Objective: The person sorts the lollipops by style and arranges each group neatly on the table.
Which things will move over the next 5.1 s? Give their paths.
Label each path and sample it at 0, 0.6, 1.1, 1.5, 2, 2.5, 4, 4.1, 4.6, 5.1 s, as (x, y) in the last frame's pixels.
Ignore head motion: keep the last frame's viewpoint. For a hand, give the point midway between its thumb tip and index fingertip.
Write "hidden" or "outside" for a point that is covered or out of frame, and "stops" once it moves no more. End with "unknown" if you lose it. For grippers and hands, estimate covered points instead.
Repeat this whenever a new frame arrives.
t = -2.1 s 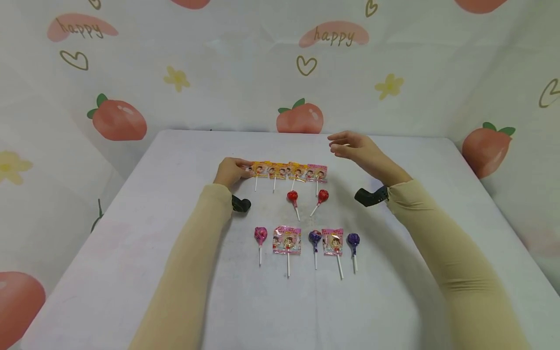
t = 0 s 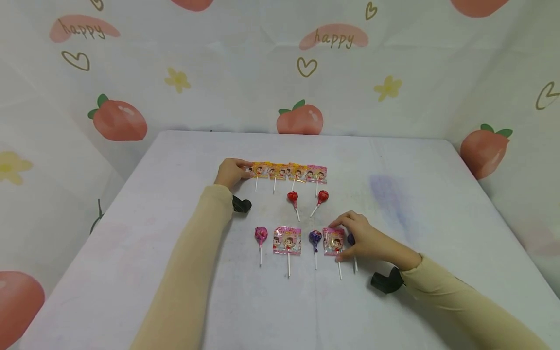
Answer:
pink flat-packet lollipop: (334, 242) (335, 235) (334, 229) (335, 226) (334, 215) (348, 171) (339, 172) (338, 172) stops
right hand: (330, 245) (330, 236) (329, 229) (330, 223) (329, 212) (348, 165) (336, 166) stops

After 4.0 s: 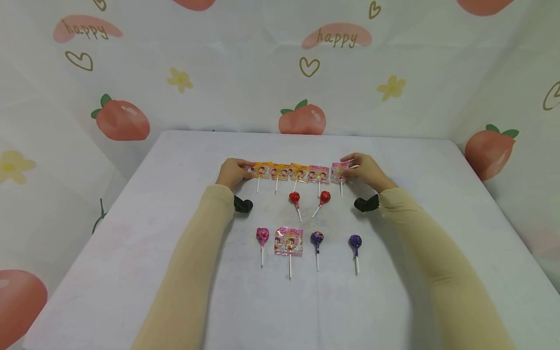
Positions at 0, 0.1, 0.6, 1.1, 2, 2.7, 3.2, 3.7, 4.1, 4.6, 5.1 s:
right hand: (339, 166) (339, 167) (337, 170) (337, 170) (338, 169) (342, 151) (319, 168) (288, 218) (285, 230) (285, 236) (284, 238)

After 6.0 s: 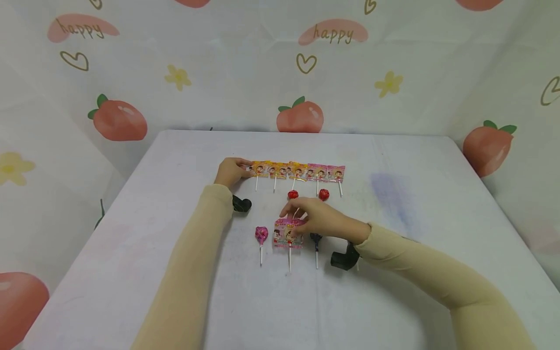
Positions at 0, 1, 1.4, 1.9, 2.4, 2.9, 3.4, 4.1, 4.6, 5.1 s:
pink flat-packet lollipop: (288, 233) (293, 231) (310, 199) (340, 166) (356, 164) (359, 172) stops
left hand: (250, 169) (249, 169) (249, 169) (249, 169) (249, 169) (249, 169) (249, 168) (249, 169) (248, 168) (262, 159)
right hand: (283, 227) (290, 227) (313, 191) (345, 157) (361, 154) (362, 163) (361, 165) stops

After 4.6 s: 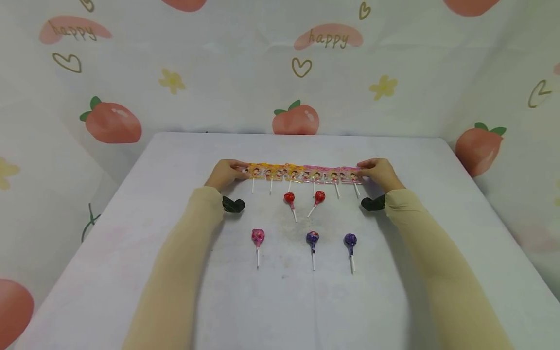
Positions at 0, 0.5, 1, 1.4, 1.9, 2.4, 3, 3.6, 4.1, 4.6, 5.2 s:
pink round lollipop: (258, 237) (258, 237) (258, 237) (258, 237) (258, 237) (259, 237) (271, 227) stops
left hand: (245, 170) (259, 161) (276, 179) (269, 209) (258, 235) (258, 238) (271, 227) (270, 222) stops
right hand: (356, 169) (356, 169) (356, 170) (356, 170) (356, 170) (357, 170) (356, 169) (356, 169) (356, 169) (360, 159) (336, 170)

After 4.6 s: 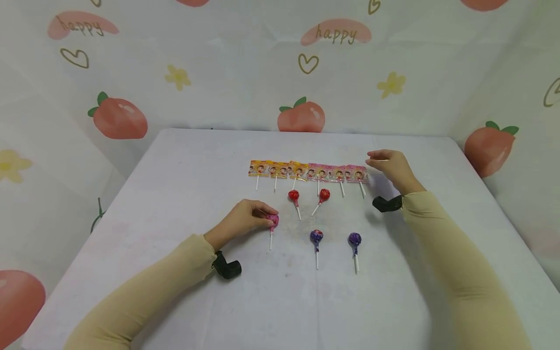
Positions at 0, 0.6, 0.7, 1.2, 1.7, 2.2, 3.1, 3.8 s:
purple patterned round lollipop: (316, 237) (316, 237) (316, 237) (316, 237) (315, 239) (297, 213) (282, 222) (282, 223)
right hand: (366, 157) (342, 168) (336, 178) (311, 229) (312, 239) (294, 215) (280, 222) (280, 223)

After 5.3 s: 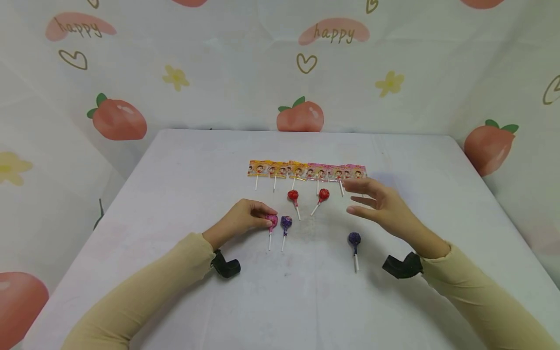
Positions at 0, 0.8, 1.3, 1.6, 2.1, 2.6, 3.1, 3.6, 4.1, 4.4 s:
dark purple round lollipop: (354, 239) (354, 239) (354, 239) (353, 240) (348, 224) (328, 198) (302, 216) (297, 223) stops
right hand: (344, 199) (350, 237) (349, 241) (350, 243) (344, 226) (325, 200) (298, 217) (292, 225) stops

